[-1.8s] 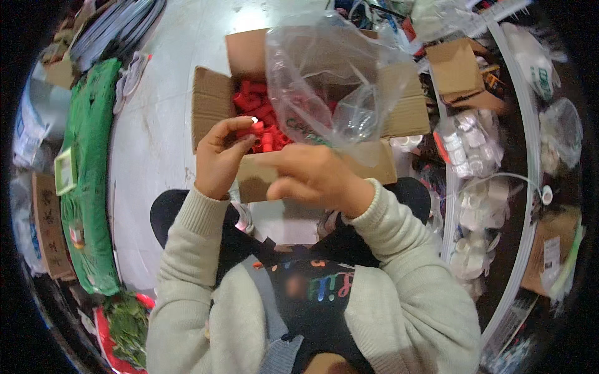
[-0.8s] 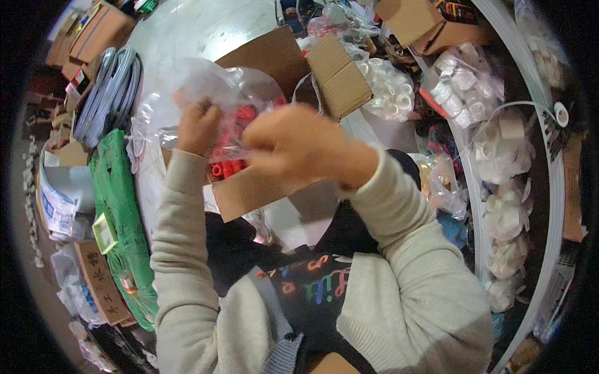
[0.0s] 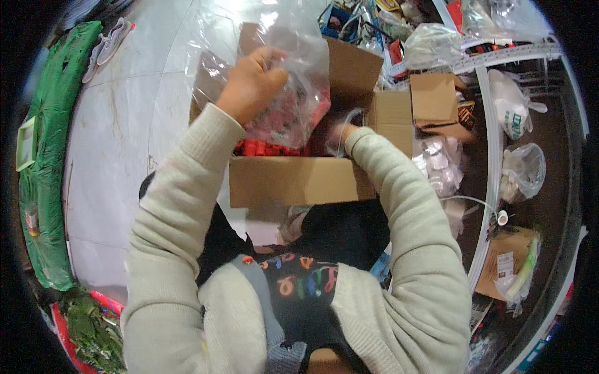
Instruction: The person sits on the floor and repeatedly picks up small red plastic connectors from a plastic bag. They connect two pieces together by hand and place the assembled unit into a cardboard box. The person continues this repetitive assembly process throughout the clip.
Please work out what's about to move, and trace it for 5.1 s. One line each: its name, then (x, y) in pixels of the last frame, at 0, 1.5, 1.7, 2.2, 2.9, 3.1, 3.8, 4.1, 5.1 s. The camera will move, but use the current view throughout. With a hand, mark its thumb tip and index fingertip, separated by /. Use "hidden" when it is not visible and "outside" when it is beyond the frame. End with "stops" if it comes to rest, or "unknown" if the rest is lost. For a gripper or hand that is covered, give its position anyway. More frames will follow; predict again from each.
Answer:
large clear plastic bag with green print: (267, 84) (307, 119) (289, 115) (286, 103) (286, 109) (291, 108) (322, 116) (319, 96) (363, 80)
red plastic connector socket: hidden hidden hidden hidden hidden hidden (268, 85) (271, 44) (267, 90)
red threaded plastic plugs: hidden hidden (391, 117) (369, 125) (385, 130) (384, 136) hidden hidden (373, 134)
left hand: (282, 72)/(284, 59) (284, 137)/(287, 132) (283, 128)/(287, 122) (319, 116)/(319, 113) (326, 113)/(327, 110) (331, 115)/(332, 112) (273, 99)/(278, 85) (275, 56)/(276, 41) (263, 85)/(275, 90)
right hand: (334, 143)/(335, 144) (361, 122)/(358, 126) (395, 106)/(386, 104) (379, 112)/(371, 105) (394, 120)/(387, 114) (394, 122)/(387, 116) (315, 180)/(310, 145) (350, 121)/(354, 121) (397, 119)/(373, 116)

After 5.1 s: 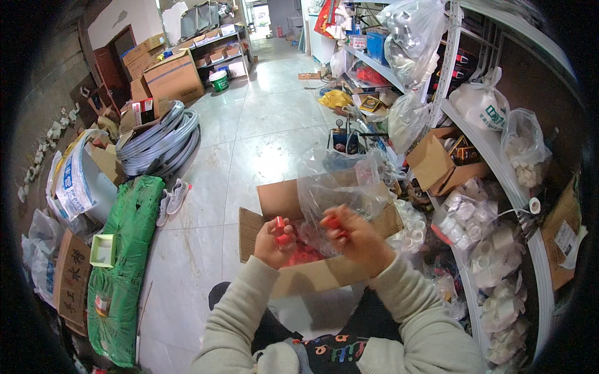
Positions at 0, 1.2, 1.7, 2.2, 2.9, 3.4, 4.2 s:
red plastic connector socket: (280, 223) (306, 231) (300, 236) (294, 232) (289, 232) hidden hidden
red plastic connector socket: (284, 240) hidden hidden hidden hidden (268, 232) (294, 240)
red threaded plastic plugs: (332, 225) (319, 230) hidden hidden hidden (317, 245) hidden
left hand: (277, 220)/(285, 222) (302, 233)/(304, 231) (296, 234)/(297, 237) (296, 238)/(293, 226) (292, 238)/(288, 225) (279, 233)/(273, 217) (297, 245)/(295, 226)
right hand: (343, 209)/(329, 215) (308, 238)/(310, 229) (307, 241)/(305, 230) (302, 259)/(303, 250) (309, 232)/(307, 220) (311, 243)/(303, 234) (300, 243)/(299, 245)

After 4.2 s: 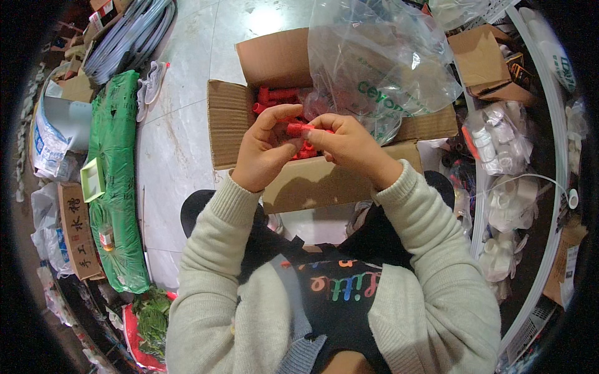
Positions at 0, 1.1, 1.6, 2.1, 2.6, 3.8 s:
red plastic connector socket: (295, 129) (281, 112) (298, 129) (301, 128) (305, 126) (310, 131)
red threaded plastic plugs: hidden (324, 143) (315, 129) (316, 126) hidden hidden
left hand: (300, 139)/(296, 106) (288, 122)/(287, 103) (304, 141)/(307, 114) (307, 141)/(308, 116) (305, 135)/(309, 121) (303, 122)/(313, 140)
right hand: (304, 134)/(303, 135) (320, 124)/(303, 120) (321, 128)/(314, 116) (321, 127)/(315, 117) (322, 134)/(321, 117) (319, 137)/(316, 125)

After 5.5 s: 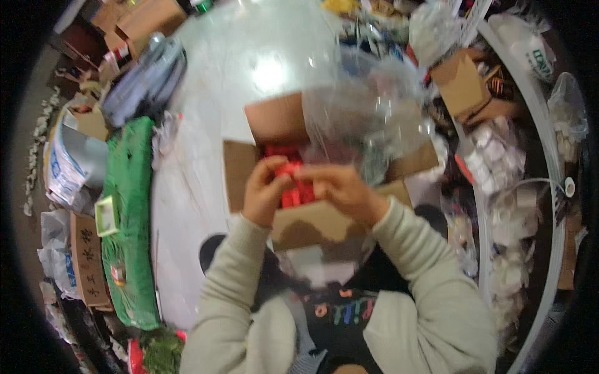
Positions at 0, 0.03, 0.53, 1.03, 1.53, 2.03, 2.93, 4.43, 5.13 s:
large clear plastic bag with green print: (367, 117) (367, 117) (367, 117) (367, 117) (352, 128) (259, 141) (249, 133) (271, 144) (263, 144)
left hand: (287, 177)/(285, 163) (286, 178)/(284, 163) (288, 181)/(285, 165) (285, 117)/(289, 101) (336, 95)/(328, 94) (190, 120)/(192, 110) (176, 159)/(183, 159) (317, 165)/(318, 157) (276, 153)/(279, 144)
right hand: (313, 187)/(303, 171) (313, 178)/(305, 163) (316, 169)/(304, 171) (305, 226)/(298, 216) (309, 229)/(308, 227) (341, 157)/(339, 158) (362, 70)/(371, 77) (321, 71)/(319, 75) (318, 69)/(313, 72)

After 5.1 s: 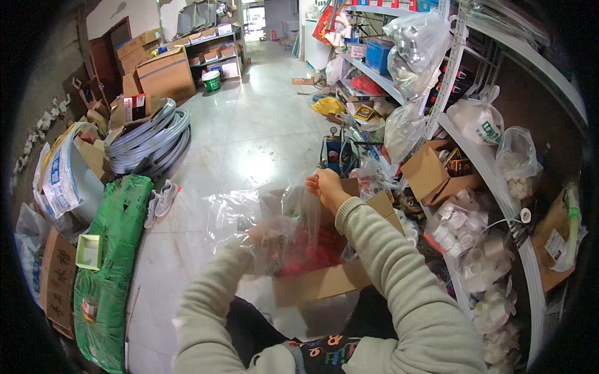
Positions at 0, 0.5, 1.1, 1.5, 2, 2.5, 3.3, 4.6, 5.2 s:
large clear plastic bag with green print: (271, 224) (289, 226) (280, 219) stops
red plastic connector socket: hidden (315, 276) (301, 240) (298, 245) (302, 245) (303, 246) (305, 246) hidden hidden
red threaded plastic plug: hidden hidden (319, 233) (322, 235) (313, 244) (314, 243) (314, 244) hidden hidden
left hand: (280, 233)/(282, 226) (321, 294)/(332, 272) (293, 234)/(299, 228) (294, 248)/(295, 238) (299, 244)/(299, 242) (302, 246)/(300, 241) (303, 247)/(303, 241) (313, 252)/(308, 247) (325, 258)/(324, 254)
right hand: (317, 171)/(314, 173) (311, 176)/(311, 172) (322, 236)/(315, 224) (323, 236)/(314, 227) (316, 248)/(309, 237) (316, 250)/(311, 236) (335, 236)/(320, 236) (360, 240)/(360, 240) (359, 259)/(360, 260)

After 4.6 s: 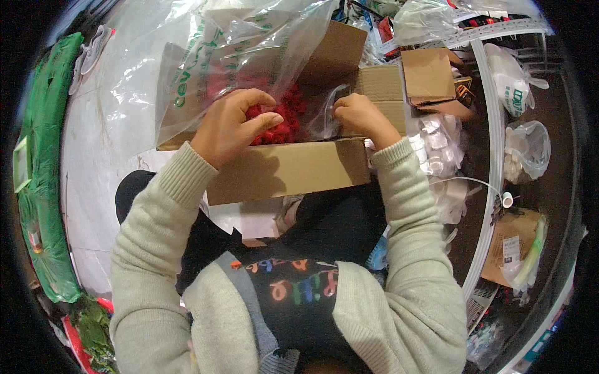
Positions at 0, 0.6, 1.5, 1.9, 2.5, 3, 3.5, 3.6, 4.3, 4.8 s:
red threaded plastic plugs: hidden hidden hidden hidden (356, 81) (296, 104) stops
left hand: (277, 118)/(268, 107) (293, 132)/(290, 123) (288, 131)/(286, 122) (282, 102)/(290, 100) (273, 102)/(280, 97) (262, 96)/(267, 96) (272, 105)/(268, 100) (273, 105)/(267, 99) (274, 101)/(269, 107) (278, 109)/(272, 98)
right hand: (340, 112)/(338, 112) (319, 131)/(319, 132) (320, 136)/(319, 136) (330, 124)/(323, 118) (369, 77)/(360, 70) (293, 116)/(297, 92) (291, 119)/(296, 97) (291, 120)/(297, 97) (293, 119)/(298, 96) (291, 119)/(296, 102)

